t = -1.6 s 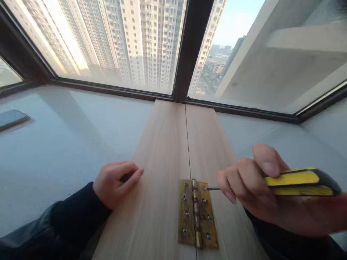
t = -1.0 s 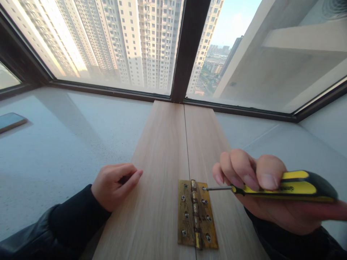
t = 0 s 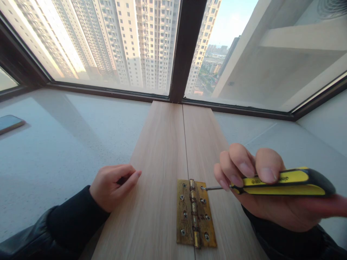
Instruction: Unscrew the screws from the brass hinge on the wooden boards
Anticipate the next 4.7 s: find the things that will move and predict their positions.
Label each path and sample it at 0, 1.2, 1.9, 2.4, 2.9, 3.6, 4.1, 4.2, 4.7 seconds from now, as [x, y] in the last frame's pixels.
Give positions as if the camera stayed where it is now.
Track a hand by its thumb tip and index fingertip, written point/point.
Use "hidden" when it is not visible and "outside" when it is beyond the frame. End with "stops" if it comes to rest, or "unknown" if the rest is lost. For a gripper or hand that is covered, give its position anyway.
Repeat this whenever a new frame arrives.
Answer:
yellow and black screwdriver: [272, 185] [290, 185] [279, 181] [276, 175] [267, 162] [270, 162] [266, 159] [278, 161] [279, 185]
small metal screw: [204, 188] [206, 189] [205, 188] [204, 188] [204, 188] [210, 183] [206, 177] [205, 173] [183, 178]
right hand: [345, 201]/[269, 183] outside/[298, 181] outside/[284, 191] unknown

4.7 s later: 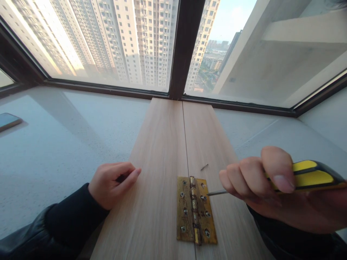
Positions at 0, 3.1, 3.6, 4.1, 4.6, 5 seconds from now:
yellow and black screwdriver: [285, 181] [289, 202] [282, 190] [275, 177] [296, 190] [331, 221]
small metal screw: [203, 198] [202, 197] [204, 197] [206, 198] [217, 215] [222, 225]
right hand: outside/[286, 193] outside/[335, 232] unknown

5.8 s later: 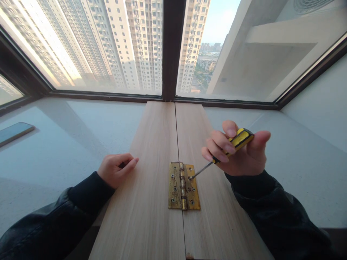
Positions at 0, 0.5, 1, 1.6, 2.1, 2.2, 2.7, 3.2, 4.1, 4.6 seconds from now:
yellow and black screwdriver: [229, 149] [230, 153] [237, 147] [225, 143] [225, 145] [225, 146] [241, 156] [242, 157] [236, 148] [222, 143]
right hand: [281, 129]/[238, 138] [294, 142]/[245, 145] [266, 113]/[234, 127] [267, 122]/[233, 126] [266, 126]/[231, 128] [268, 128]/[232, 129] [281, 124]/[246, 161] [267, 123]/[253, 157] [258, 120]/[242, 141] [248, 121]/[227, 112]

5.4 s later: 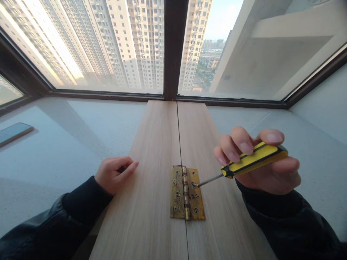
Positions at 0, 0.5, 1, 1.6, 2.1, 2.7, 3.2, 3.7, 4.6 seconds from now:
yellow and black screwdriver: [246, 164] [260, 178] [281, 196] [278, 189] [262, 170] [251, 154] [251, 152] [239, 145] [250, 174]
small metal screw: [195, 185] [196, 185] [196, 185] [196, 184] [197, 182] [196, 180] [197, 178] [196, 163] [197, 167]
right hand: [296, 165]/[273, 143] outside/[313, 178] unknown

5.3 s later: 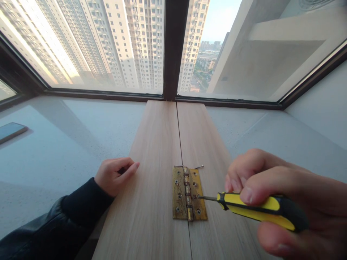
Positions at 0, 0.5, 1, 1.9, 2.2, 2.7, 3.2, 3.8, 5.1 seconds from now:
yellow and black screwdriver: [249, 207] [251, 205] [245, 203] [255, 207] [250, 194] [245, 213] [245, 220] [248, 212] [261, 223]
small metal screw: [198, 196] [197, 201] [198, 202] [198, 200] [196, 200] [195, 201] [196, 200] [196, 202] [196, 203]
right hand: [266, 236]/[251, 198] [252, 216]/[254, 196] [249, 224]/[257, 187] [274, 225]/[253, 211] unknown

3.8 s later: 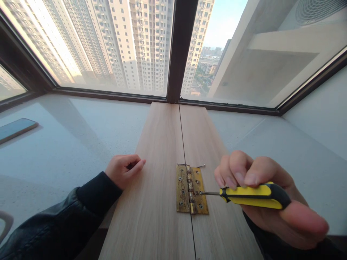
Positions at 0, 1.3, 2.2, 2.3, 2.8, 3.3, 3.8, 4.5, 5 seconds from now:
yellow and black screwdriver: [247, 195] [256, 199] [245, 186] [253, 195] [249, 193] [249, 184] [245, 183] [253, 179] [245, 173]
right hand: [326, 232]/[257, 192] [298, 182]/[251, 197] [307, 214]/[245, 182] [319, 201]/[249, 187] [319, 202]/[252, 186] [315, 183]/[250, 174] [298, 208]/[243, 174] [297, 155]/[252, 176] [290, 159]/[246, 158]

